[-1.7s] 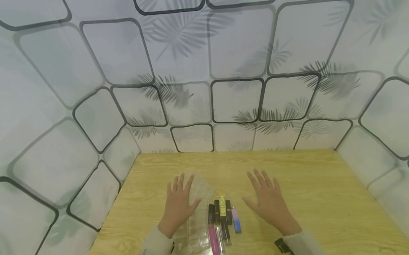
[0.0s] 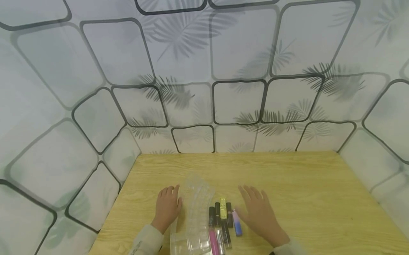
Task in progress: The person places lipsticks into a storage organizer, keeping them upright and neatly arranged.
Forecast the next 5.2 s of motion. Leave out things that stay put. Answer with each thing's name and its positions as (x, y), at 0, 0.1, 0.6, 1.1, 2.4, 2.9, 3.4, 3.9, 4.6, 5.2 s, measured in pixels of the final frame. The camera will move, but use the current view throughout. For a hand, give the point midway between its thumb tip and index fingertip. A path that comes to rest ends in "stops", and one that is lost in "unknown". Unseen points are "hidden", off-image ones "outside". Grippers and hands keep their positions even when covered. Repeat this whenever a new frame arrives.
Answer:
right hand: (237, 196) (237, 197) (235, 199) (235, 201) (236, 207) (236, 208) (237, 212) (236, 215) stops

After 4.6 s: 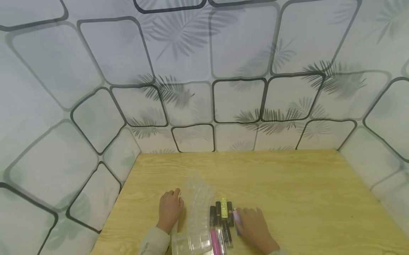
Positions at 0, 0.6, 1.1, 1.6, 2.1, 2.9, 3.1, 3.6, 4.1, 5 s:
pink and blue gradient lipstick: (237, 222) (237, 222) (237, 222) (238, 221) (239, 219) (240, 214) (240, 214) (240, 211) (240, 203) (222, 188)
right hand: (237, 216) (236, 215) (237, 213) (236, 215) (237, 212) (239, 210) (239, 210) (236, 207) (235, 197) (221, 186)

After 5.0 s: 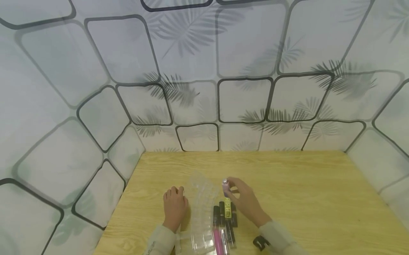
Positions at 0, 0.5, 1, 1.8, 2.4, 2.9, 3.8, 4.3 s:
pink and blue gradient lipstick: (226, 188) (221, 185) (216, 181) (207, 177) (206, 178) (206, 178) (206, 181) (206, 182)
right hand: (225, 186) (219, 183) (214, 179) (207, 175) (205, 177) (206, 176) (206, 180) (207, 180)

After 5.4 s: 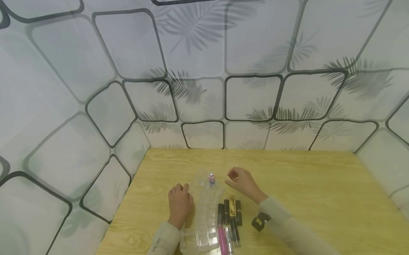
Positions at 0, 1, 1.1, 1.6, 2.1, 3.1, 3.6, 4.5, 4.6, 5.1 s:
black lipstick with gold band: (238, 212) (238, 212) (238, 212) (238, 212) (238, 212) (239, 214) (245, 214) (246, 207) stops
right hand: (227, 180) (239, 197) (240, 198) (240, 203) (239, 204) (239, 202) (244, 204) (248, 210) stops

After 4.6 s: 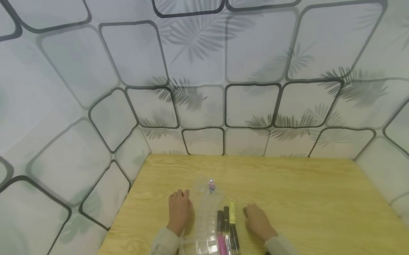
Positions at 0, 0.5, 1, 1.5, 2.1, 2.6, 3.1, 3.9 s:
black lipstick with gold band: (246, 213) (245, 214) (244, 212) (242, 204) (234, 193) (228, 189) (219, 186) (212, 186)
right hand: (248, 216) (248, 216) (247, 215) (241, 205) (233, 194) (225, 189) (218, 186) (210, 186)

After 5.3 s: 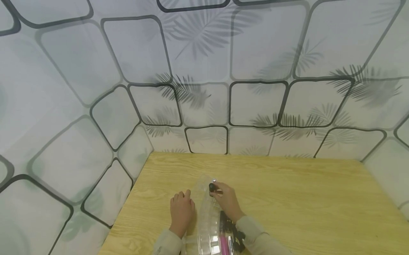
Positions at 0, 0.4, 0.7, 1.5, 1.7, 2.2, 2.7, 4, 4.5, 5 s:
gold patterned lipstick: (235, 215) (235, 215) (235, 215) (235, 215) (235, 215) (235, 215) (235, 215) (236, 205) (235, 204) (237, 201)
right hand: (210, 189) (210, 189) (211, 189) (211, 190) (212, 190) (222, 195) (237, 201) (239, 207) stops

